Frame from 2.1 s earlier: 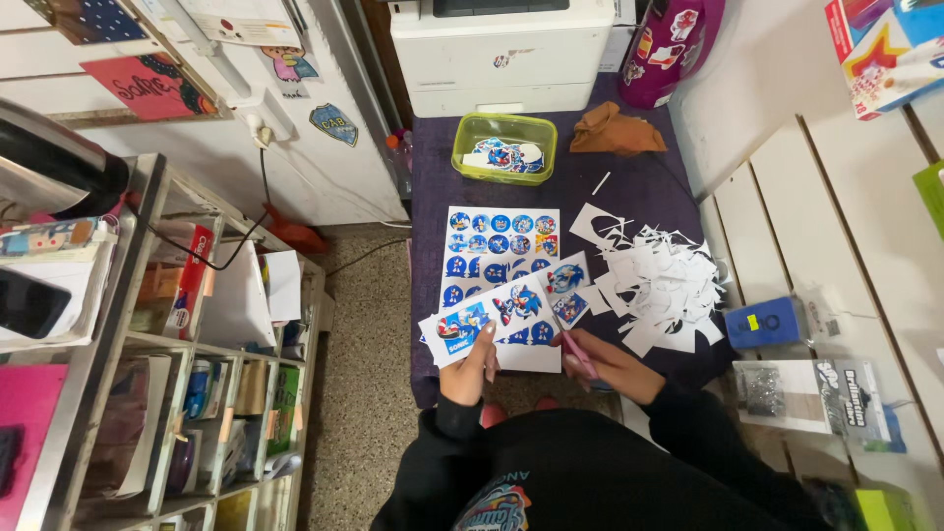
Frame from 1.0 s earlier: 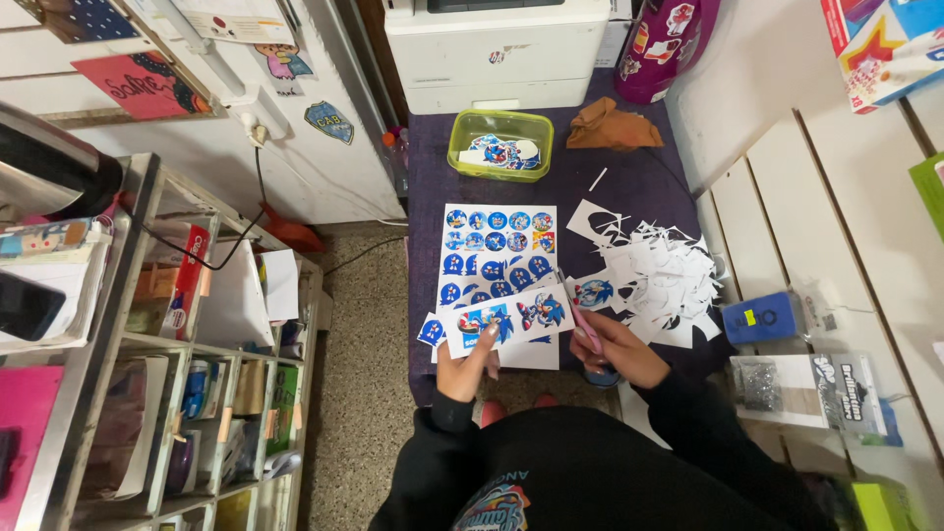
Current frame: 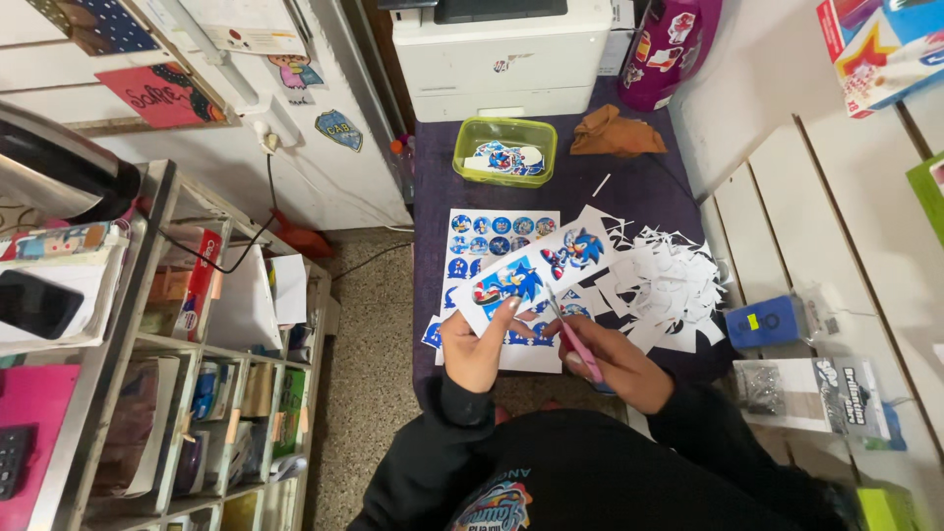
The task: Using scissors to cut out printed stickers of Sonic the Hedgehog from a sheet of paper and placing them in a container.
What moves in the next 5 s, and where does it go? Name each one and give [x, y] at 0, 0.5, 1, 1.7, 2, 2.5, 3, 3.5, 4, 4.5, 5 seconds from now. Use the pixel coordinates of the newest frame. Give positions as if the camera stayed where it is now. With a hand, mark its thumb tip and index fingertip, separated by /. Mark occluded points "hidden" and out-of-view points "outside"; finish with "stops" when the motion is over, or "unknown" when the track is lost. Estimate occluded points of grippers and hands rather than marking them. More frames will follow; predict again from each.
pink-handled scissors: [571, 336] [580, 328] [585, 324] [580, 326] [567, 329] [565, 330] [544, 344] [545, 332] [549, 328] [542, 321] [563, 274]
blue rectangular Sonic logo sticker: [506, 288] [519, 288] [530, 294] [524, 305] [517, 310] [516, 311] [506, 324] [502, 320] [512, 321] [491, 310] [502, 299]
running Sonic sticker on white paper: [574, 251] [587, 254] [598, 263] [595, 284] [581, 281] [576, 280] [544, 303] [544, 303] [544, 303] hidden hidden
left hand: [516, 304]/[519, 309] [530, 304]/[534, 311] [541, 310]/[543, 324] [532, 319]/[534, 331] [528, 324]/[528, 342] [529, 325]/[529, 344] [517, 325]/[517, 337] [511, 324]/[509, 336] [524, 329]/[519, 341] [501, 319]/[502, 333] [515, 311]/[518, 329]
right hand: [572, 359]/[545, 335] [581, 351]/[559, 331] [582, 345]/[563, 326] [583, 342]/[561, 344] [567, 348]/[549, 339] [565, 346]/[546, 330] [547, 359]/[535, 353] [545, 340]/[535, 348] [545, 333]/[534, 331] [541, 329]/[528, 331] [549, 300]/[550, 275]

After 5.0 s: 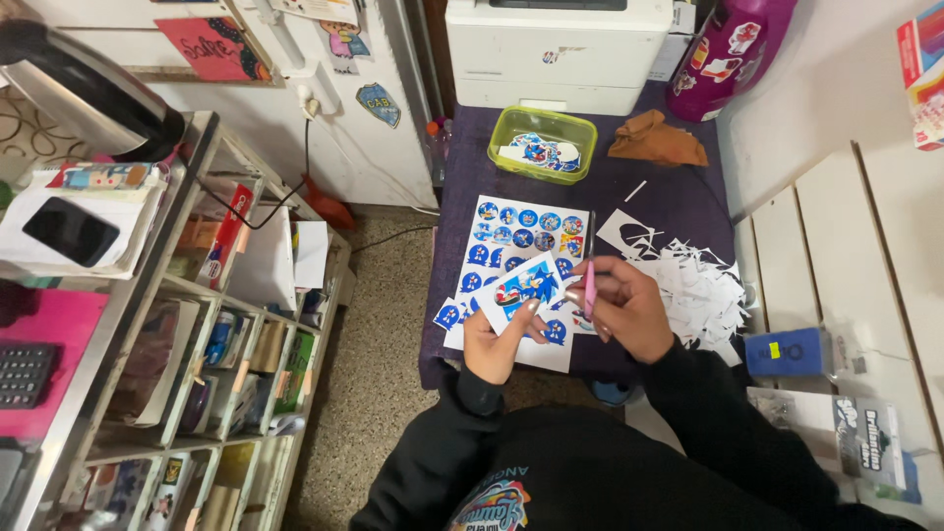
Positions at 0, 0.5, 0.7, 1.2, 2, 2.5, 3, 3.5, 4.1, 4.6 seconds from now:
pink-handled scissors: [590, 273] [559, 269] [568, 213] [585, 325] [594, 330] [599, 336] [603, 334] [598, 332] [591, 324] [592, 322]
blue rectangular Sonic logo sticker: [525, 289] [550, 318] [552, 275] [528, 257] [532, 283] stops
left hand: [536, 303]/[536, 321] [536, 328]/[533, 308] [542, 296]/[535, 289] [534, 276]/[531, 262] [558, 290]/[545, 272] [567, 305]/[553, 281] [566, 303]/[560, 286] [570, 301]/[562, 286] [566, 292]/[556, 277] [552, 278]/[546, 268]
right hand: [571, 297]/[576, 272] [590, 276]/[555, 260] [581, 231]/[556, 198] [577, 354]/[556, 325] [599, 357]/[563, 329] [605, 371]/[566, 337] [608, 366]/[571, 337] [599, 360]/[567, 331] [584, 343]/[564, 334] [591, 347]/[569, 330]

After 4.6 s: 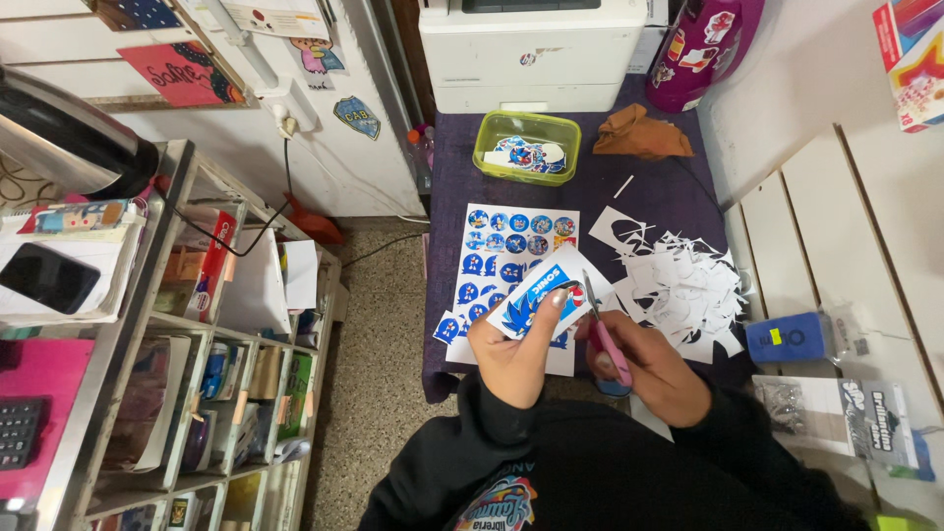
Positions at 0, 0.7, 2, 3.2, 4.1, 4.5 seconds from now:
pink-handled scissors: [602, 330] [613, 344] [622, 343] [631, 334] [624, 322] [601, 322]
blue rectangular Sonic logo sticker: [543, 299] [545, 306] [565, 306] [577, 310] [552, 274] [543, 254]
left hand: [559, 292]/[551, 281] [561, 309]/[550, 315] [589, 315]/[580, 284] [601, 324]/[593, 306] [562, 300]/[562, 273] [584, 273]/[573, 294]
right hand: [604, 357]/[578, 340] [618, 359]/[589, 346] [622, 365]/[592, 360] [627, 359]/[596, 357] [629, 344]/[597, 329] [599, 347]/[577, 328]

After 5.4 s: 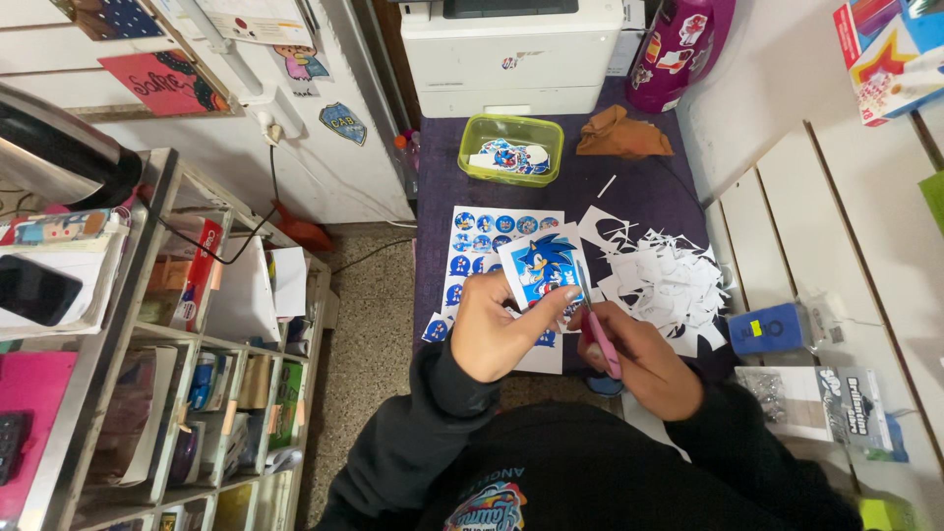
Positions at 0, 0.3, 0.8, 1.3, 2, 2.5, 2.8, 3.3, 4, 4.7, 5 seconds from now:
pink-handled scissors: [596, 324] [598, 322] [598, 328] [601, 327] [606, 340] [602, 336] [603, 335] [609, 339] [610, 345] [581, 321] [581, 302]
blue rectangular Sonic logo sticker: [546, 270] [551, 269] [554, 288] [558, 289] [566, 297] [557, 294] [562, 301] [572, 304] [582, 307] [528, 299] [536, 277]
left hand: [569, 290]/[562, 309] [576, 295]/[571, 298] [559, 267]/[545, 300] [560, 270]/[563, 291] [572, 279]/[572, 269] [566, 281]/[574, 281] [567, 283]/[570, 277] [577, 280]/[579, 313] [575, 286]/[585, 301] [547, 270]/[533, 303] [553, 255]/[548, 281]
right hand: [593, 349]/[571, 332] [596, 345]/[577, 335] [598, 351]/[576, 341] [598, 348]/[569, 328] [606, 362]/[580, 290] [612, 357]/[565, 360] [601, 358]/[562, 337] [605, 351]/[569, 334] [612, 351]/[580, 347] [591, 344]/[564, 340] [584, 327]/[564, 330]

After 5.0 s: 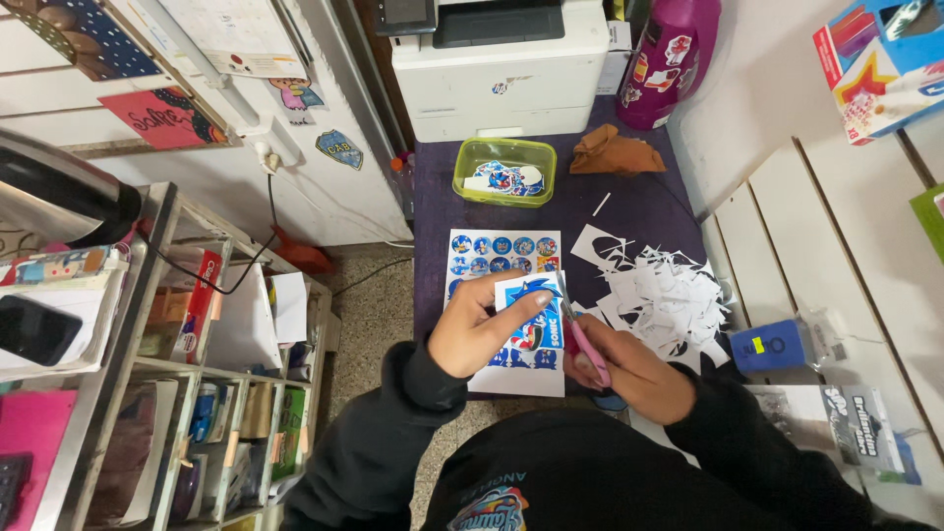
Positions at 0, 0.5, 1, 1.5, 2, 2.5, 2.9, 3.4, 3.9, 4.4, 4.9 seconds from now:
pink-handled scissors: [578, 333] [575, 310] [573, 318] [575, 311] [580, 325] [592, 342] [604, 352] [604, 341] [600, 348] [603, 331] [604, 332]
blue rectangular Sonic logo sticker: [531, 314] [520, 287] [517, 288] [528, 260] [529, 279] [533, 293] [552, 310] [558, 306] [544, 311] [556, 293] [556, 296]
left hand: [547, 291]/[543, 318] [531, 262]/[522, 290] [530, 265]/[513, 299] [561, 279]/[552, 274] [562, 280]/[555, 299] [561, 301]/[556, 291] [575, 325]/[570, 323] [594, 313]/[579, 341] [553, 330]/[546, 328] [583, 313]/[571, 325] [583, 315]/[575, 315]
right hand: [583, 359]/[563, 362] [580, 330]/[558, 326] [577, 340]/[555, 335] [572, 330]/[552, 319] [573, 343]/[557, 345] [593, 362]/[571, 346] [603, 374]/[578, 359] [599, 359]/[585, 368] [604, 366]/[580, 355] [594, 349]/[590, 368] [594, 349]/[592, 367]

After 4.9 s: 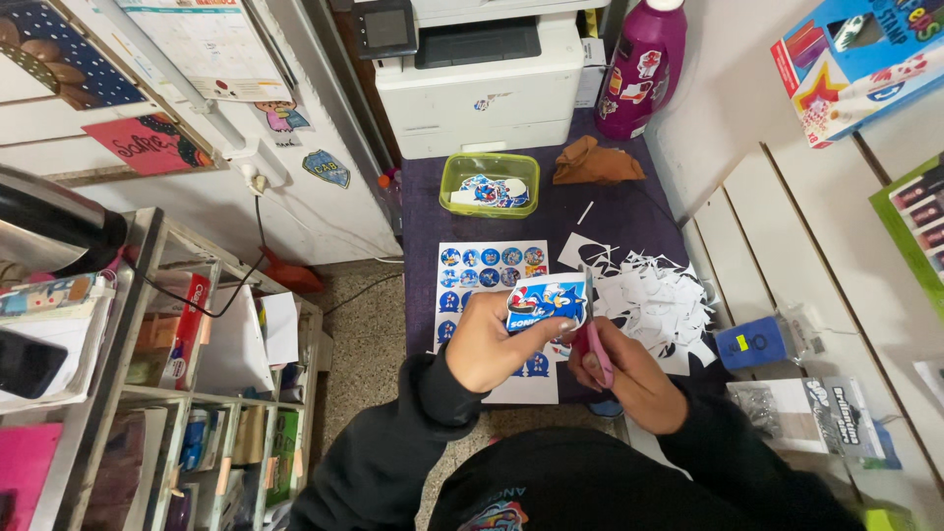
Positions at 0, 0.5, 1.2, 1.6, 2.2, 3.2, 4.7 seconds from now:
pink-handled scissors: [594, 336] [578, 344] [580, 350] [579, 354] [586, 353] [611, 327] [617, 357]
blue rectangular Sonic logo sticker: [546, 302] [524, 288] [526, 298] [533, 303] [549, 309] [585, 288] [481, 191]
left hand: [573, 320]/[566, 321] [540, 307]/[530, 328] [537, 315]/[491, 340] [550, 311]/[541, 336] [558, 322]/[554, 339] [592, 311]/[583, 327] [583, 392]/[567, 349]
right hand: [586, 353]/[584, 371] [572, 369]/[555, 367] [587, 374]/[564, 352] [577, 375]/[556, 363] [583, 373]/[563, 361] [607, 340]/[593, 337] [617, 343]/[616, 348]

